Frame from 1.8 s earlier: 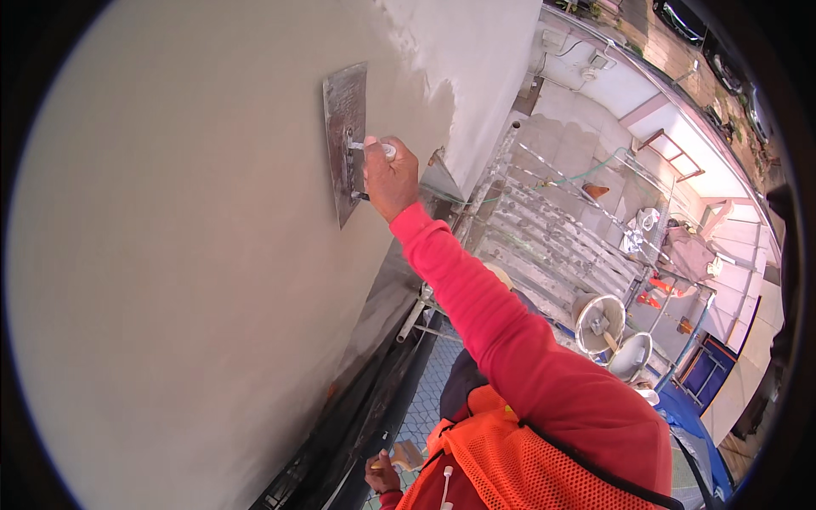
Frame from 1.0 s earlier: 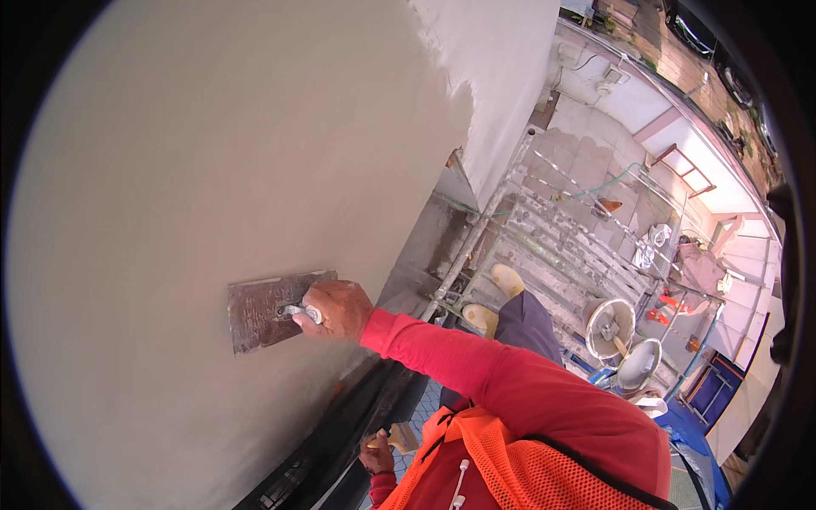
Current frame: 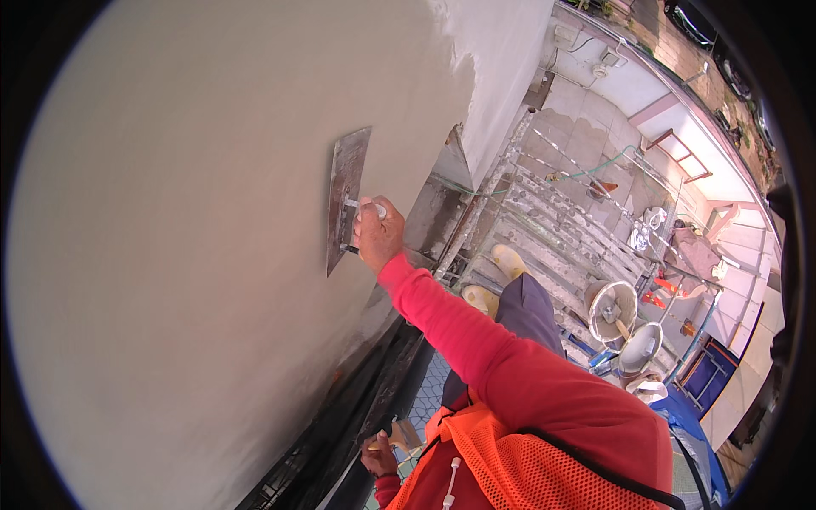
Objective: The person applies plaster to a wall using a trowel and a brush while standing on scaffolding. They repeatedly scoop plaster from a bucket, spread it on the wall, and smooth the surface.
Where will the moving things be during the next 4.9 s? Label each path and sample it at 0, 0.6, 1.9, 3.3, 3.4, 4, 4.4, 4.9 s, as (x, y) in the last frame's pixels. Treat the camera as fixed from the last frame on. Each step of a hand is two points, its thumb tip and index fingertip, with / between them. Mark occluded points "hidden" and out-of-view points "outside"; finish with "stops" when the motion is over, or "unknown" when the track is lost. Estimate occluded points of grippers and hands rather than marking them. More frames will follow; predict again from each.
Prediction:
metal trowel with wooden handle: (348, 200) (328, 343) (493, 210) (425, 96) (423, 93) (398, 149) (533, 185) (522, 162)
wooden-handled paintbrush: (400, 436) (390, 411) (448, 263) (400, 358) (399, 358) (403, 330) (434, 267) hidden
left hand: (382, 432)/(381, 438) (375, 410)/(374, 414) (443, 258)/(437, 260) (390, 351)/(386, 355) (389, 352)/(385, 356) (392, 324)/(387, 328) (433, 272)/(432, 271) (405, 321)/(397, 326)
right hand: (360, 200)/(362, 214) (360, 333)/(368, 329) (509, 171)/(497, 196) (443, 85)/(440, 105) (439, 81)/(435, 102) (425, 155)/(430, 179) (542, 175)/(541, 194) (531, 148)/(539, 162)

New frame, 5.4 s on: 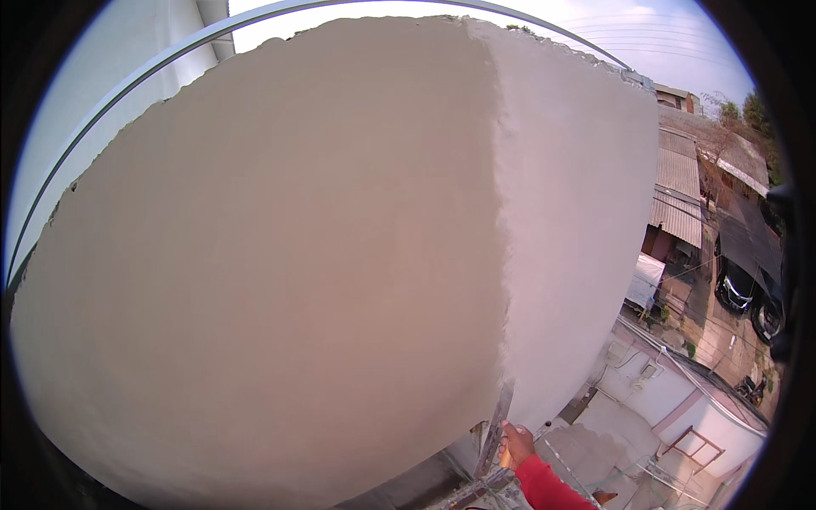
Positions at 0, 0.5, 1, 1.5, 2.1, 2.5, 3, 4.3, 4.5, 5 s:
metal trowel with wooden handle: (497, 428) (484, 442) (480, 460) (464, 487) (479, 483) (530, 494) outside outside outside outside
wooden-handled paintbrush: hidden hidden hidden outside (445, 492) (519, 490) (523, 489) hidden hidden outside
left hand: (370, 509)/outside outside outside outside (443, 509)/(437, 500) (504, 509)/(508, 498) (520, 491)/(521, 487) outside outside outside
right hand: (503, 423)/(509, 433) (490, 442)/(495, 452) (488, 453)/(491, 461) (468, 466)/(470, 477) (496, 471)/(481, 482) (548, 483)/(527, 479) outside outside outside outside

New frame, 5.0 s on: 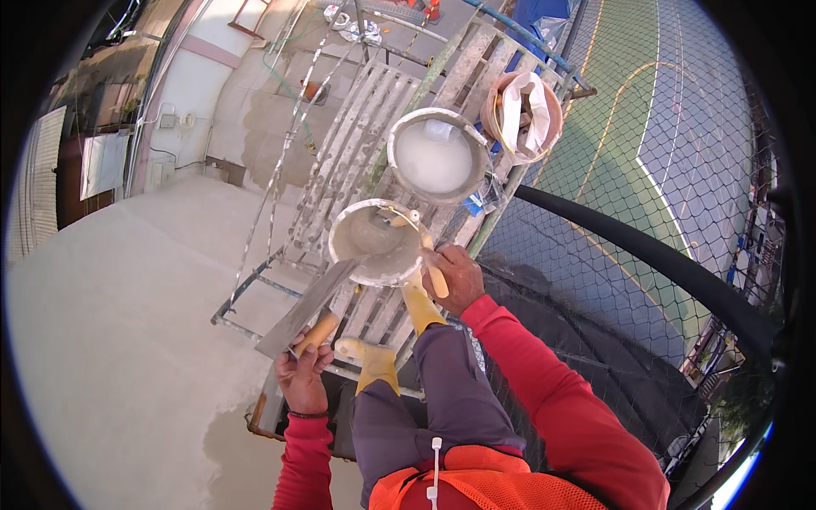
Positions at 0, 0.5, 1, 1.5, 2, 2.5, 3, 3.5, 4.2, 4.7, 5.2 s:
metal trowel with wooden handle: (307, 310) (309, 327) (291, 331) (285, 387) (268, 388) (265, 397) (272, 374) (262, 365) (307, 323) (387, 173) (419, 145)
wooden-handled paintbrush: (431, 259) (442, 165) (362, 260) (277, 346) (260, 383) (259, 358) (259, 422) (317, 365) (467, 196) (461, 191) (461, 182)
left hand: (307, 346)/(301, 337) (322, 357)/(314, 352) (308, 355)/(297, 345) (297, 395)/(277, 379) (288, 402)/(270, 390) (286, 413)/(270, 401) (290, 395)/(276, 385) (274, 380)/(270, 377) (310, 351)/(305, 342) (367, 211)/(389, 194) (403, 179)/(416, 170)
right hand: (429, 273)/(426, 253) (441, 170)/(445, 160) (388, 238)/(375, 232) (287, 322)/(283, 318) (275, 376)/(262, 364) (273, 357)/(259, 355) (288, 425)/(271, 422) (332, 372)/(325, 365) (476, 199)/(478, 195) (462, 194)/(468, 191) (472, 224)/(478, 221)

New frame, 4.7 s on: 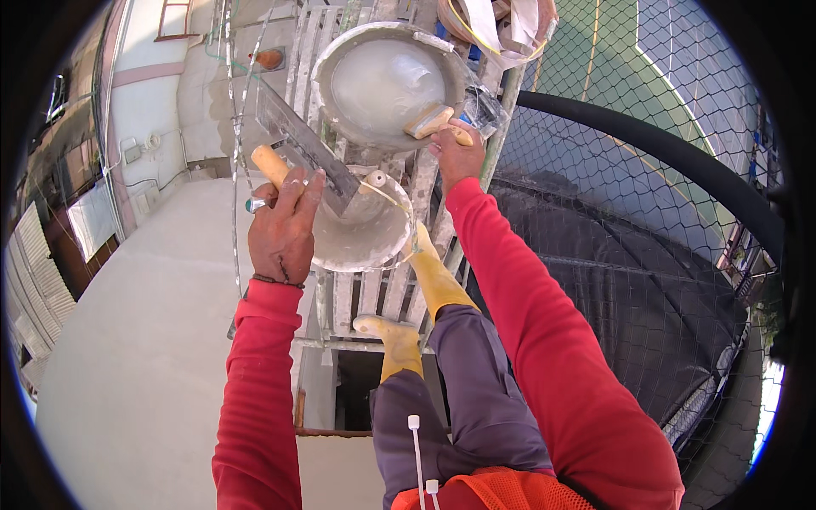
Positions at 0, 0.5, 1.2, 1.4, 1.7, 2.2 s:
metal trowel with wooden handle: (301, 148) (355, 82) (353, 88) stops
white plastic float with blue handle: (463, 129) (463, 129) (441, 152) (452, 173) (464, 190) (414, 298)
left hand: (298, 207)/(317, 174) (348, 134)/(364, 115) (341, 143)/(358, 123) (341, 142)/(363, 120) (343, 172)/(370, 141) (457, 359)/(386, 297)
right hand: (441, 127)/(448, 120) (469, 158)/(476, 152) (454, 159)/(454, 146) (458, 175)/(451, 175) (479, 193)/(464, 191) (438, 297)/(407, 284)

